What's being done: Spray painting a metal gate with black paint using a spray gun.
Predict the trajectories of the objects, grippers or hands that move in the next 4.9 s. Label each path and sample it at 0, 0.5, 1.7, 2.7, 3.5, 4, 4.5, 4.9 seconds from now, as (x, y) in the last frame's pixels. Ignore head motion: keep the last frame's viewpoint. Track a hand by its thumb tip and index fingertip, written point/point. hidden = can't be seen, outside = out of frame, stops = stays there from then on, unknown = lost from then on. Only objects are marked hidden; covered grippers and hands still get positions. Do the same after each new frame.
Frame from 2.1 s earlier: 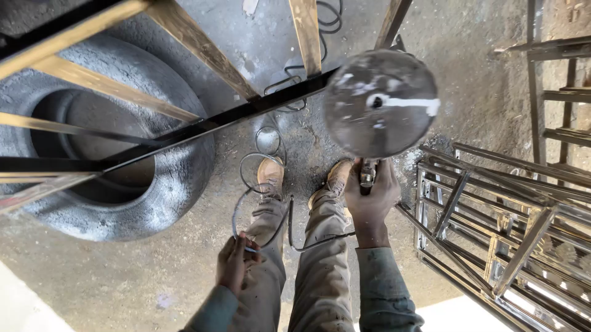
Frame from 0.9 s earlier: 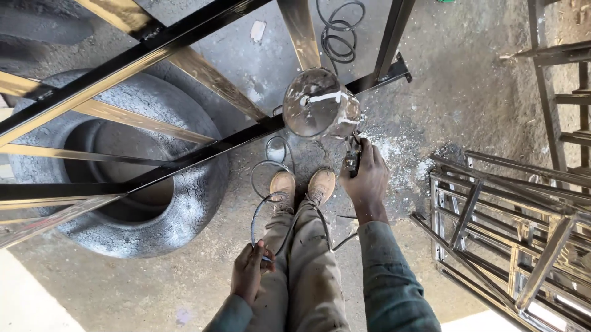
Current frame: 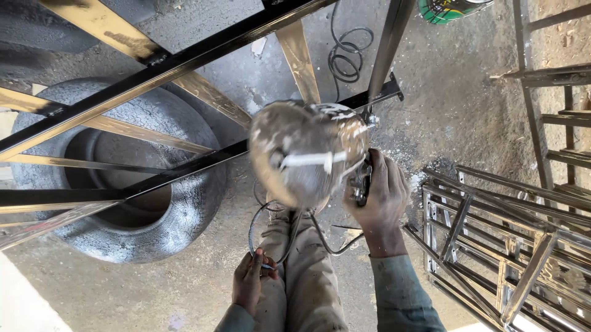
metal spray gun with paint cup: (316, 152) (339, 127) (287, 8) hidden hidden hidden hidden hidden
coiled black air hose: (275, 203) (274, 207) (211, 200) (197, 156) hidden hidden (214, 110) (199, 119)
left hand: (259, 250)/(267, 261) (247, 257)/(257, 273) (172, 259)/(177, 224) (146, 255)/(159, 249) unknown
right hand: (352, 174)/(373, 151) (362, 177)/(378, 152) (313, 128)/(350, 74) unknown

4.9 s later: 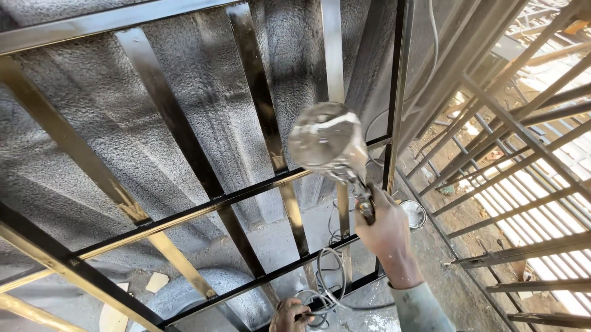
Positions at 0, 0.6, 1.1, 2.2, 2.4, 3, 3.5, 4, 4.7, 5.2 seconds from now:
metal spray gun with paint cup: (336, 152) (275, 57) (326, 145) (409, 148) (383, 135) (389, 24) (259, 187) (166, 88) (203, 199) (33, 118)
coiled black air hose: (331, 277) (319, 271) (322, 279) (334, 298) (332, 304) (296, 300) outside outside outside outside
left hand: (314, 317)/(310, 310) (309, 308)/(302, 302) (311, 313)/(307, 305) (318, 331)/(312, 324) outside/(318, 331) outside outside outside outside outside
right hand: (362, 209)/(362, 202) (325, 123)/(333, 93) (355, 209)/(352, 205) (396, 195)/(393, 196) (375, 194)/(368, 194) (368, 79)/(361, 84) (302, 238)/(309, 228) (225, 153)/(245, 129) (246, 254)/(255, 249) (137, 175)/(143, 142)

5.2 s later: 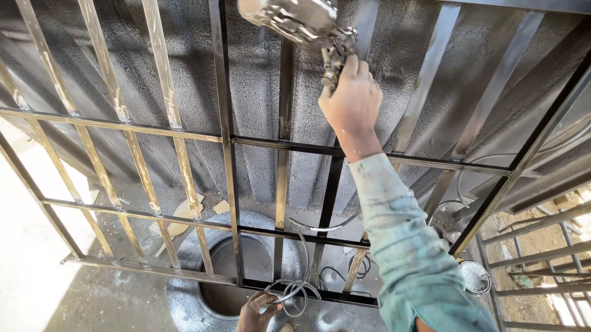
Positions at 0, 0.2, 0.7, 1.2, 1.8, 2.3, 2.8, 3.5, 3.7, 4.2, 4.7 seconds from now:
metal spray gun with paint cup: (309, 20) (297, 46) (287, 136) (208, 58) (222, 102) (252, 160) (234, 203) (362, 230) (406, 246) (420, 287) (393, 304)
coiled black air hose: (303, 277) (301, 277) (294, 279) (290, 274) (283, 277) (275, 294) (274, 310) (298, 327) outside (312, 327) outside
left hand: (281, 305)/(278, 301) (279, 306)/(276, 302) (282, 306)/(278, 303) (273, 304)/(269, 303) (275, 309)/(271, 307) (278, 323)/(274, 319) outside outside outside outside outside
right hand: (329, 83)/(351, 62) (320, 104)/(337, 90) (308, 183)/(318, 175) (239, 105)/(262, 92) (258, 143)/(271, 130) (279, 211)/(281, 201) (260, 240)/(271, 220) (348, 266)/(347, 266) (385, 280)/(385, 279) (392, 306)/(405, 314) (376, 329)/outside

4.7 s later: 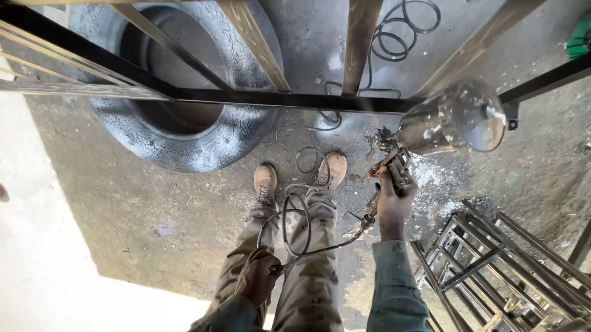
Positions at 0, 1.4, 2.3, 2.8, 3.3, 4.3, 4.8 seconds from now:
metal spray gun with paint cup: (432, 131) (460, 159) (394, 163) (394, 204) (232, 183) (341, 137) (330, 151)
coiled black air hose: (295, 207) (288, 205) (253, 193) (234, 189) (226, 260) (271, 211) (280, 210)
left hand: (285, 271)/(280, 269) (281, 268)/(279, 264) (221, 252)/(219, 250) (218, 253)/(219, 249) (224, 256)/(227, 253) (229, 258)/(230, 254) (237, 257)/(238, 253)
right hand: (384, 174)/(403, 175) (393, 190)/(402, 186) (336, 192)/(360, 199) (351, 213)/(368, 207) (266, 197)/(291, 180) (357, 182)/(370, 170) (362, 185)/(387, 173)

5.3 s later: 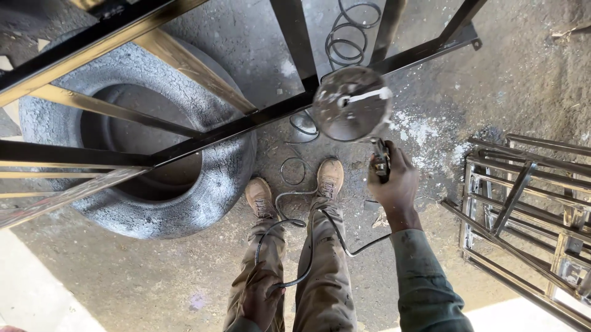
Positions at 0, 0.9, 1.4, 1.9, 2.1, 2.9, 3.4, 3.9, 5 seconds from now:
metal spray gun with paint cup: (358, 113) (508, 98) (528, 75) outside (530, 78) (329, 117) (323, 118) (311, 146) (312, 169)
coiled black air hose: (303, 221) (298, 208) (308, 210) (300, 207) (299, 208) (235, 237) (250, 224) (232, 234) (217, 243)
left hand: (282, 288)/(282, 283) (297, 278)/(296, 275) (304, 280)/(302, 277) (307, 280)/(305, 276) (302, 284)/(301, 280) (267, 294)/(262, 291) (264, 300)/(258, 293) (256, 298)/(250, 296) (239, 306)/(234, 307)
right hand: (378, 158)/(382, 146) (452, 139)/(464, 127) (474, 124)/(473, 119) (542, 136)/(554, 106) (471, 140)/(466, 127) (304, 182)/(296, 158) (299, 174)/(310, 167) (278, 191)/(275, 188) (276, 198)/(269, 203)

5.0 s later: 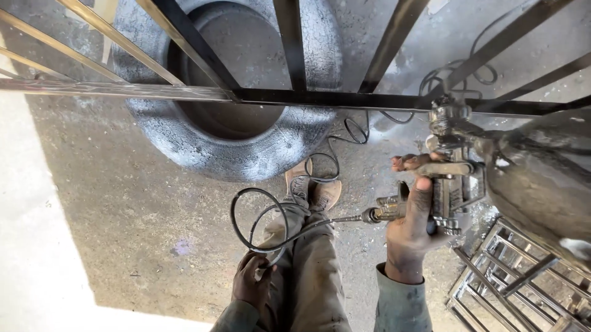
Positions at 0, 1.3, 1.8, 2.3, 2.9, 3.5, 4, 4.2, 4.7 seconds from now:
metal spray gun with paint cup: (499, 171) (356, 133) (309, 92) (345, 101) (391, 111) (354, 120) (278, 90) (222, 99) (236, 111)
coiled black air hose: (272, 198) (264, 215) (265, 217) (269, 218) (250, 213) (252, 219) (247, 223) (251, 219) (241, 225)
left hand: (274, 268)/(268, 266) (236, 277)/(231, 272) (232, 280)/(227, 276) (236, 279)/(232, 276) (233, 280)/(228, 279) (227, 279)/(224, 275) (224, 283)/(220, 279) (226, 282)/(221, 279) (211, 281)/(205, 278)
right hand: (416, 182)/(423, 184) (342, 125)/(351, 114) (332, 141)/(343, 128) (338, 151)/(350, 142) (333, 152)/(341, 138) (305, 163)/(308, 159) (277, 138)/(281, 151) (246, 135)/(270, 111) (250, 158)/(254, 144)

